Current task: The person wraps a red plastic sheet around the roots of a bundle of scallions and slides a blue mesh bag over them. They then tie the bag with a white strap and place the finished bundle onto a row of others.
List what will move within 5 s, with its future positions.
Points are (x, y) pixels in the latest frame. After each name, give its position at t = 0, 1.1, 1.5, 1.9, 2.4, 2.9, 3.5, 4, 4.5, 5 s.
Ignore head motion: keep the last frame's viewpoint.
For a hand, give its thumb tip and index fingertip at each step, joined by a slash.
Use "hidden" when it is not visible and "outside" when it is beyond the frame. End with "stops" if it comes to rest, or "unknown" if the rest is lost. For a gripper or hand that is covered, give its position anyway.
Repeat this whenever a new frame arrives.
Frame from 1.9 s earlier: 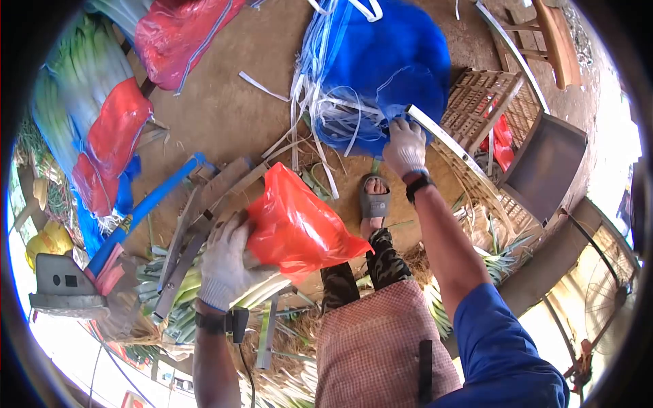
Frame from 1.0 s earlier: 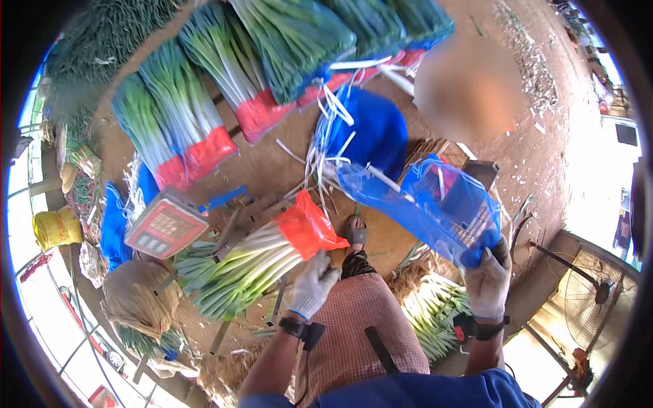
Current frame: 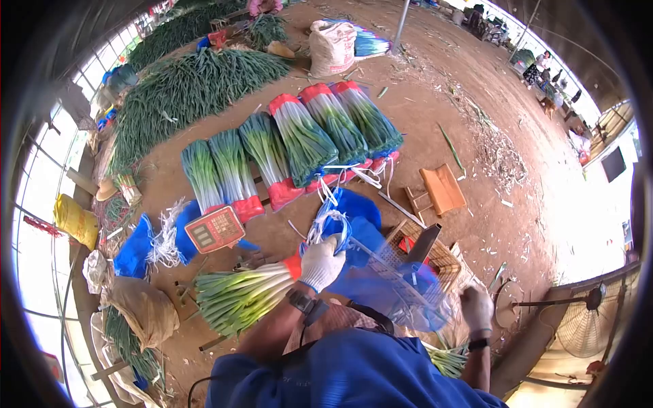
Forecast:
blue mesh bag: (383, 286) (379, 269) (377, 298) (377, 279) (376, 281) (386, 298) (362, 295) (399, 287) (372, 295) (387, 293)
white strap: (329, 222) (379, 234) hidden hidden hidden hidden hidden hidden hidden hidden
left hand: (342, 250)/(338, 241) (347, 264)/(341, 252) (375, 276)/(373, 265) (359, 310)/(350, 302) (304, 263)/(300, 259) (357, 309)/(367, 296) (306, 280)/(311, 278) (353, 318)/(342, 297) (325, 293)/(337, 286) (334, 304)/(327, 288)
right hand: (460, 296)/(464, 297) (440, 260)/(428, 261) (403, 303)/(407, 281) (440, 267)/(444, 259) (437, 282)/(426, 272) (446, 260)/(452, 249) (413, 314)/(409, 288) (444, 269)/(443, 249) (425, 288)/(424, 276) (438, 277)/(430, 263)

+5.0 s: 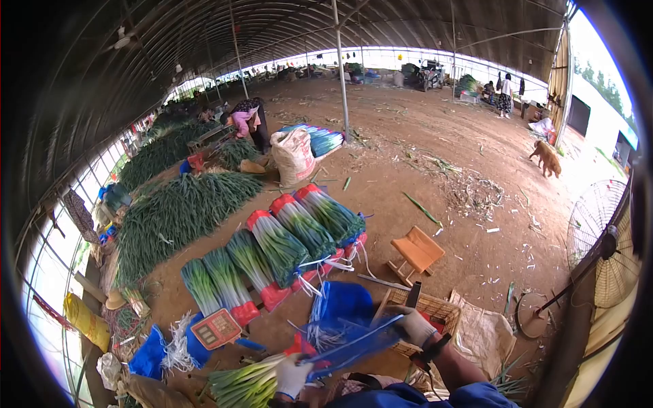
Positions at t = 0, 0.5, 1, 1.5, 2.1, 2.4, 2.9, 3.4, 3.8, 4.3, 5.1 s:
blue mesh bag: (352, 347) (346, 354) (345, 348) (349, 355) (310, 356) (322, 358) (306, 350) (316, 366) (310, 342) (314, 340) (308, 354)
left hand: (310, 365)/(304, 354) (304, 356)/(311, 348) (298, 360)/(292, 356) (317, 371)/(322, 371) (266, 355)/(270, 349) (281, 364)/(288, 364) (268, 347)/(274, 348) (277, 363)/(282, 369) (281, 350)/(283, 350) (298, 337)/(297, 337) (288, 348)/(289, 346)
right hand: (390, 321)/(384, 312) (389, 337)/(391, 323) (383, 336)/(373, 323) (387, 326)/(390, 314) (353, 356)/(348, 341) (369, 342)/(375, 331) (339, 333)/(338, 329) (362, 351)/(369, 341) (332, 344)/(336, 339) (323, 353)/(323, 350) (304, 371)/(307, 372)

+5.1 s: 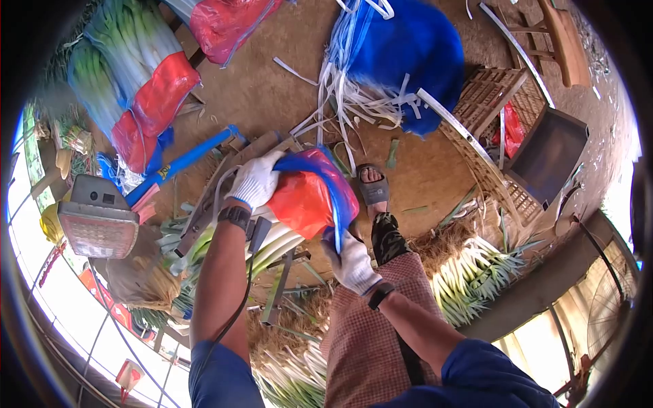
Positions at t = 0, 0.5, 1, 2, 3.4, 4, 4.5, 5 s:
bundle of scallions: (267, 235) (267, 235) (258, 226) (232, 239) (256, 279) (350, 299) (425, 268) (423, 268)
red plastic sheet: (309, 196) (309, 196) (309, 196) (249, 227) (230, 274) (315, 248) (364, 231) (376, 213)
blue mesh bag: (332, 184) (303, 215) (279, 226) (204, 279) (211, 350) (307, 296) (367, 254) (386, 235)
left hand: (281, 168)/(283, 155) (246, 188)/(245, 180) (228, 257)/(222, 244) (258, 295)/(266, 290) (202, 343)/(211, 324) (281, 381)/(287, 366) (371, 365)/(386, 358) (372, 382)/(382, 381)
right hand: (324, 244)/(329, 239) (317, 275)/(319, 263) (291, 279)/(297, 275) (188, 261)/(190, 264) (220, 362)/(220, 364) (347, 368)/(337, 348) (454, 297)/(450, 282) (458, 294)/(455, 280)

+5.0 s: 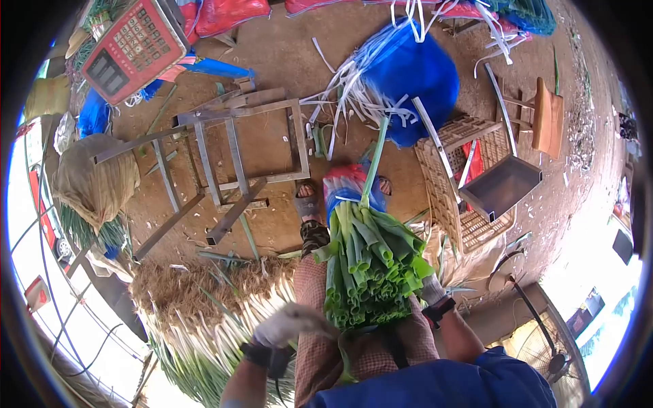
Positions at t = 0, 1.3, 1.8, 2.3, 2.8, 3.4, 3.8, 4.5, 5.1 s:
bundle of scallions: (367, 255) (361, 235) (360, 236) (359, 233) (357, 240) (363, 250) (363, 250) (360, 230) (363, 245)
red plastic sheet: (347, 181) (342, 173) (345, 172) (344, 171) (344, 170) (354, 171) (359, 170) (354, 170) (349, 172)
blue mesh bag: (352, 197) (352, 195) (353, 195) (350, 193) (349, 189) (364, 189) (370, 191) (360, 195) (359, 196)
left hand: (315, 327)/(325, 330) (330, 185)/(318, 176) (333, 178)/(325, 175) (328, 185)/(326, 186) (330, 210)/(328, 200) (365, 212)/(368, 196) (370, 208)/(365, 205) (444, 271)/(457, 245) (335, 209)/(328, 205)
right hand: (405, 269)/(403, 256) (402, 263)/(401, 260) (404, 260)/(403, 259) (404, 259)/(404, 258) (398, 248)/(394, 251) (399, 250)/(393, 252) (398, 249)/(391, 253) (396, 252)/(391, 251) (403, 248)/(397, 249)

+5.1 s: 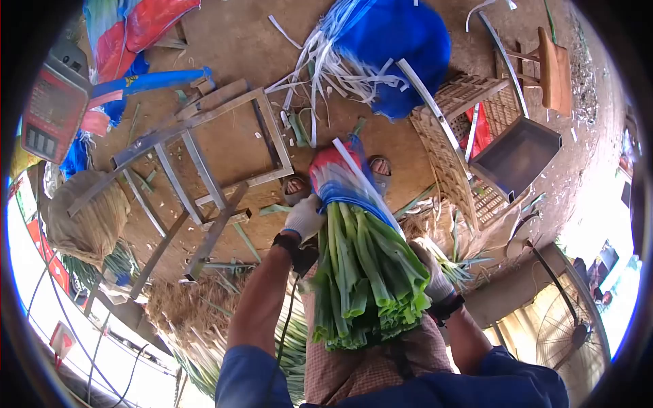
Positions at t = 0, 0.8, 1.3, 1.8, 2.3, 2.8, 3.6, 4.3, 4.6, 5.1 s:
bundle of scallions: (362, 250) (359, 280) (372, 312) (377, 287) (376, 292) (411, 378) (399, 362) (394, 351) (395, 360) (381, 380)
red plastic sheet: (335, 163) (345, 179) (414, 196) (409, 206) (421, 215) hidden hidden hidden hidden hidden
blue mesh bag: (349, 192) (357, 233) (385, 248) (390, 247) (385, 261) (423, 366) (409, 355) (391, 354) (393, 360) (384, 378)
white strap: (362, 184) (395, 222) (410, 267) (409, 275) (406, 248) (413, 300) (404, 316) (465, 304) (483, 309) (430, 350)
left hand: (325, 209)/(317, 204) (302, 296)/(302, 283) (288, 300)/(287, 279) (285, 279)/(289, 264) (293, 323)/(299, 304) outside outside/(340, 400) (337, 375)/(318, 356) (333, 375)/(316, 356) (331, 389)/(312, 367)
right hand: (408, 254)/(402, 253) (410, 286)/(410, 275) (428, 328)/(433, 315) (443, 306)/(447, 287) (425, 304)/(422, 282) (432, 346)/(425, 324) (418, 352)/(419, 337) (488, 332)/(479, 324) (502, 335)/(495, 329) (516, 344)/(512, 326)

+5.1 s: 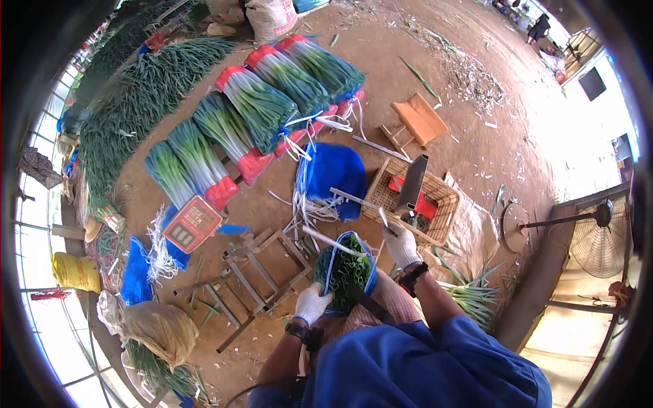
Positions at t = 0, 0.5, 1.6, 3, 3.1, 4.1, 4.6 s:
bundle of scallions: (345, 273) (341, 279) (399, 328) (385, 263) (381, 260) (347, 254) (340, 253)
blue mesh bag: (345, 271) (340, 274) (429, 364) (392, 266) (388, 263) (356, 246) (341, 250)
white strap: (342, 243) (313, 262) (539, 276) hidden hidden (371, 172) (346, 239)
left hand: (332, 294)/(324, 292) (333, 295)/(325, 291) (349, 301)/(367, 300) (368, 245)/(372, 255) (379, 253)/(381, 260) (351, 262)/(354, 260) (315, 244)/(319, 245)
right hand: (384, 229)/(384, 228) (338, 265)/(341, 264) (517, 370)/(437, 372) (371, 319)/(382, 324) (365, 327)/(373, 327) (417, 177)/(411, 184) (367, 285)/(367, 282)

